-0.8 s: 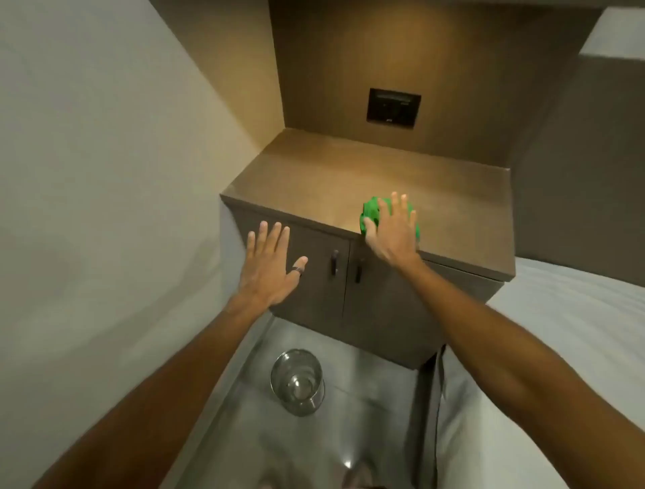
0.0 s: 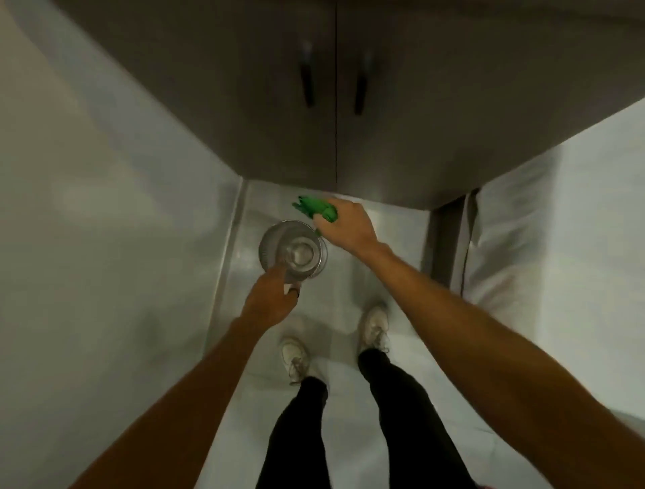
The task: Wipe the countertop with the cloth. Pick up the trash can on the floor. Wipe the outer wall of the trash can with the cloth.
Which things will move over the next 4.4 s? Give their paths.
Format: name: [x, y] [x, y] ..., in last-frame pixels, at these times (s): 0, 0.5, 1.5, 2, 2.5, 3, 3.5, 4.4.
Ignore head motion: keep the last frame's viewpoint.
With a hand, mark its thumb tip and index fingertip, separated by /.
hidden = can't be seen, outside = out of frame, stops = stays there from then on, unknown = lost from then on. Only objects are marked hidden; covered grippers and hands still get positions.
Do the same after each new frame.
green cloth: [316, 209] [355, 260] [293, 247] [306, 248] [336, 240] [334, 255] [331, 249] [339, 260]
perforated metal trash can: [293, 252] [295, 247] [289, 256] [288, 260] [294, 258] [291, 273] [293, 272] [300, 281]
left hand: [298, 288]/[292, 269] [310, 267]/[309, 267] [277, 274]/[266, 254] [277, 281]/[268, 261] [285, 275]/[276, 258] [278, 288]/[273, 277] [284, 281]/[281, 271] [285, 284]/[284, 277]
right hand: [319, 220]/[318, 214] [354, 253]/[354, 248] [290, 254]/[291, 241] [303, 249]/[306, 239] [337, 239]/[346, 234] [335, 255]/[344, 249] [323, 249]/[331, 244] [332, 258]/[340, 252]

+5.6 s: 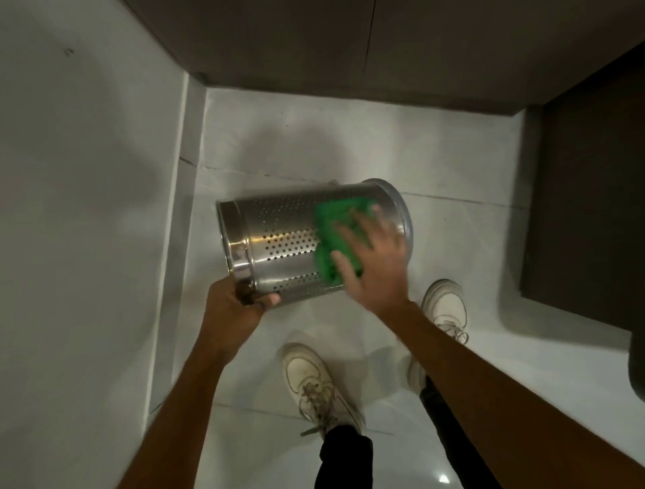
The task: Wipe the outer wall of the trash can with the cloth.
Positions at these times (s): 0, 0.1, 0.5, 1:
green cloth: [345, 236] [386, 215] [374, 195] [438, 166]
perforated metal trash can: [312, 242] [308, 240] [309, 230] [261, 178]
left hand: [278, 299]/[275, 277] [279, 291]/[273, 268] [293, 268]/[276, 247] [336, 226]/[315, 176]
right hand: [335, 248]/[340, 215] [380, 218]/[393, 204] [368, 193]/[376, 185] [455, 128]/[423, 145]

